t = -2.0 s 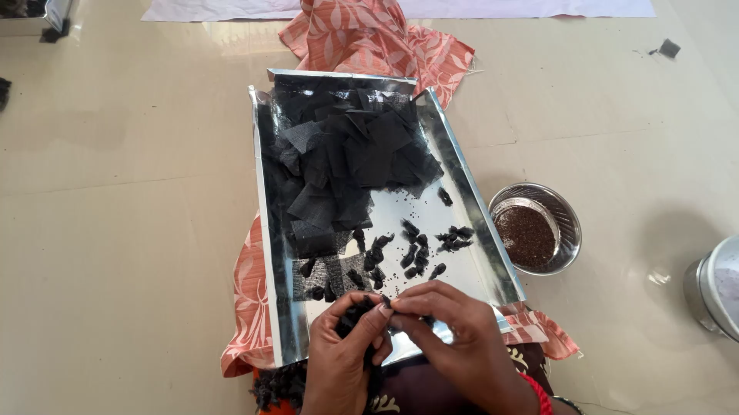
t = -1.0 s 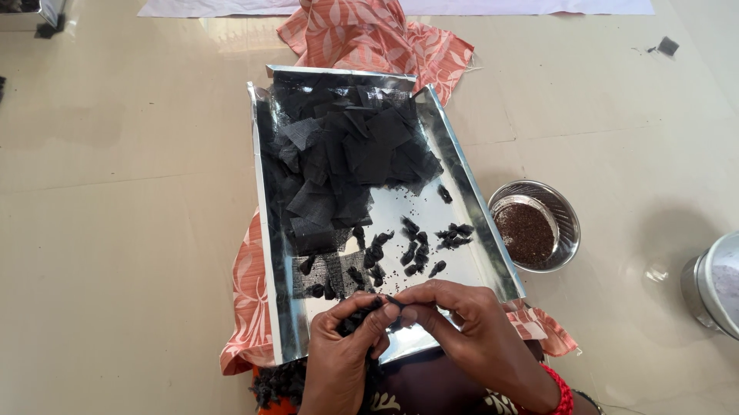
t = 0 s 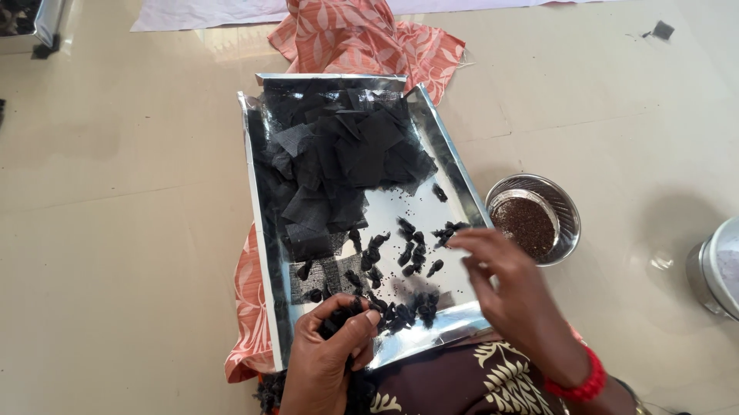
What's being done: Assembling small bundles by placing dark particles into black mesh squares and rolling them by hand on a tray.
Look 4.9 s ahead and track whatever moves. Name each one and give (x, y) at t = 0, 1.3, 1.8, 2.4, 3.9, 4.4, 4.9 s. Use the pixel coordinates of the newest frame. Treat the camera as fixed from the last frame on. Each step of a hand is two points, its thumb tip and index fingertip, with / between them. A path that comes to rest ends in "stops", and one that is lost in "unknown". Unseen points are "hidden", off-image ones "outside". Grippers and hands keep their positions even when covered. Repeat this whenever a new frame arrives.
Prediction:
garland of black mesh bundles: (341, 320) (343, 321) (357, 327) (348, 316) (349, 328) (367, 339) (347, 322)
left hand: (371, 315)/(365, 310) (374, 314)/(373, 311) (379, 321)/(378, 320) (364, 304)/(368, 303) (384, 324)/(383, 316) (392, 337)/(395, 331) (379, 313)/(382, 309)
right hand: (466, 265)/(447, 253) (426, 310)/(427, 333) (424, 294)/(416, 310) (402, 348)/(364, 322) (413, 357)/(393, 355) (424, 311)/(408, 303) (387, 367)/(367, 288)

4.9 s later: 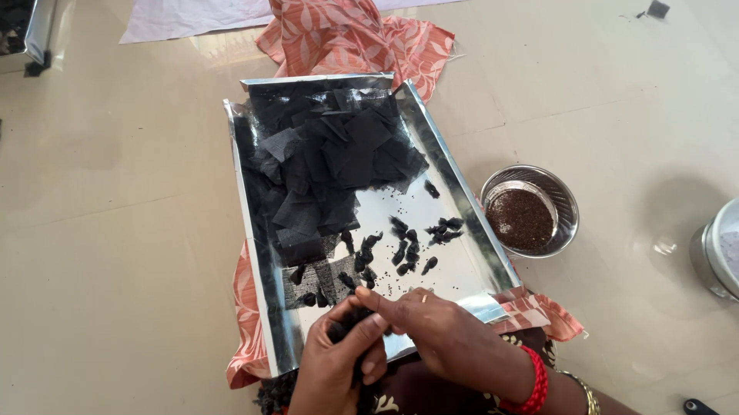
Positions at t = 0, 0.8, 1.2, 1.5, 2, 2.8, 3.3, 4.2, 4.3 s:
garland of black mesh bundles: (346, 326) (324, 369) (401, 408) (393, 394) (358, 345) (366, 336) (365, 332) stops
small black mesh bundle: hidden hidden hidden (410, 295) (410, 290) (402, 312) (394, 307) stops
left hand: (378, 316)/(381, 311) (361, 365)/(360, 359) (427, 412)/(423, 404) (419, 393)/(415, 390) (385, 328)/(395, 329) (398, 320)/(400, 319) (396, 317)/(396, 314) (389, 320)/(389, 318) (388, 320)/(390, 316)
right hand: (388, 370)/(365, 291) (597, 313)/(565, 311) (474, 319)/(443, 304) (437, 295)/(433, 288) (423, 301)/(418, 291) (417, 312)/(410, 313) (417, 323)/(409, 308) (407, 331)/(405, 315) (410, 330)/(403, 316)

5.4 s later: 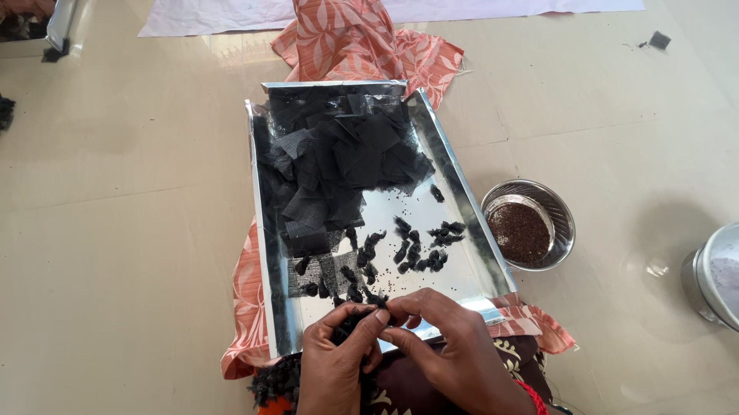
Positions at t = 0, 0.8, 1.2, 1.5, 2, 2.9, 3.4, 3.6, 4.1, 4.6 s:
left hand: (381, 314)/(379, 316) (378, 313)/(376, 312) (378, 314)/(379, 316) (385, 316)/(383, 314) (389, 318)/(391, 317) (386, 317)/(389, 319) (383, 326)/(387, 316) (389, 322)/(394, 311) (389, 322)/(389, 312) (368, 315)/(374, 312)
right hand: (389, 335)/(392, 308) (394, 325)/(384, 313) (394, 326)/(386, 328) (415, 308)/(410, 323) (428, 284)/(420, 281) (432, 291)/(426, 296) (411, 348)/(399, 337) (428, 297)/(410, 286) (403, 313)/(381, 268) (420, 331)/(392, 322)

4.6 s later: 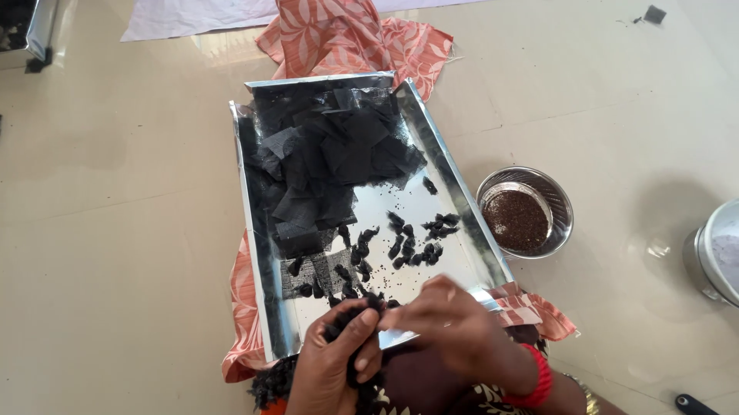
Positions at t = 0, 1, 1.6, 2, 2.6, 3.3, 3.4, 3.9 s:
shiny metal tray: (360, 209) (360, 209) (360, 209) (360, 209) (360, 209) (368, 199) (370, 199) (374, 190)
garland of black mesh bundles: (349, 320) (349, 336) (348, 329) (322, 342) (382, 375) (394, 393) (393, 393) hidden
left hand: (368, 314)/(374, 310) (374, 335)/(374, 326) (370, 325)/(382, 317) (356, 343)/(353, 337) (412, 380)/(410, 375) (416, 395)/(416, 392) (413, 392)/(415, 392) (406, 381)/(409, 395)
right hand: (420, 327)/(389, 320) (419, 309)/(396, 283) (393, 363)/(359, 337) (494, 297)/(486, 295) (467, 277)/(446, 256) (482, 224)/(491, 187) (482, 224)/(488, 189) (482, 217)/(482, 183)

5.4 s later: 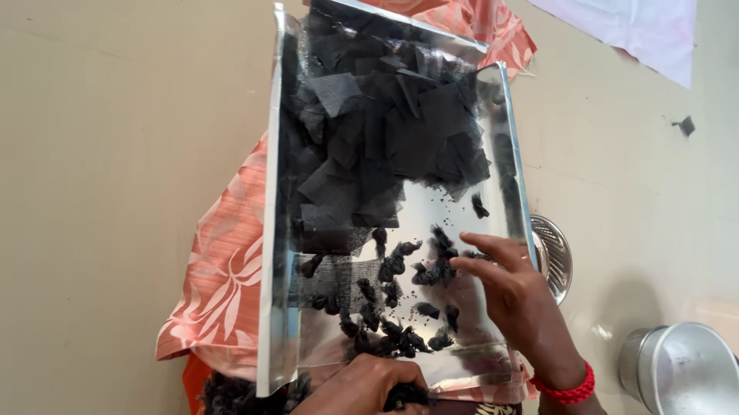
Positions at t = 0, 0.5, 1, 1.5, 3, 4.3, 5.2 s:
garland of black mesh bundles: (404, 397) (378, 368) (356, 342) (352, 346) (366, 343) (373, 361) (370, 355)
small black mesh bundle: hidden (474, 283) (443, 308) (406, 350) hidden hidden hidden
small black mesh bundle: hidden hidden hidden hidden hidden (411, 291) (425, 351)
left hand: (420, 410)/(417, 398) (403, 385)/(405, 381) (392, 344)/(392, 349) (391, 349)/(394, 344) (397, 351)/(388, 341) (408, 368)/(413, 364) (407, 358)/(411, 350)
right hand: (485, 269)/(462, 252) (478, 283)/(470, 271) (462, 298)/(447, 297) (414, 349)/(405, 344) (442, 352)/(426, 338) (425, 307)/(424, 292) (439, 361)/(437, 348)

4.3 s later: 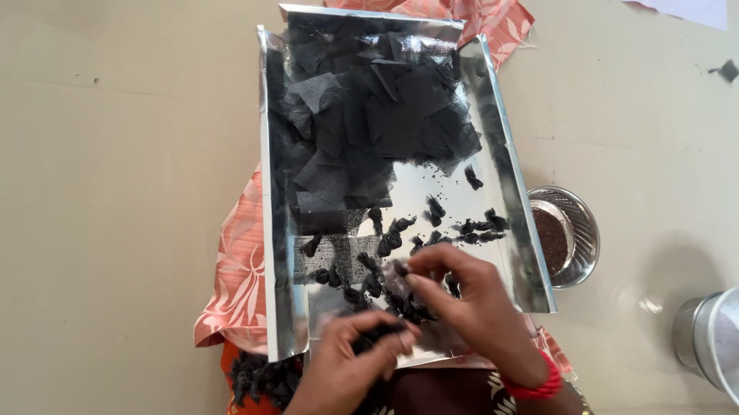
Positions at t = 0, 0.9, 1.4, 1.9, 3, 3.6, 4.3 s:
garland of black mesh bundles: (374, 338) (365, 330) (361, 325) (361, 321) (363, 325) (364, 327) (357, 317)
small black mesh bundle: (402, 270) (413, 319) (404, 312) (398, 310) (405, 309) (403, 312) (391, 313)
left hand: (406, 340)/(413, 337) (399, 328)/(405, 322) (397, 321)/(398, 316) (392, 317)/(394, 310) (397, 320)/(398, 315) (393, 321)/(395, 312) (388, 322)/(384, 319)
right hand: (416, 282)/(414, 269) (426, 326)/(425, 315) (421, 327)/(414, 311) (416, 334)/(408, 317) (416, 331)/(412, 320) (417, 334)/(413, 317) (408, 349)/(398, 308)

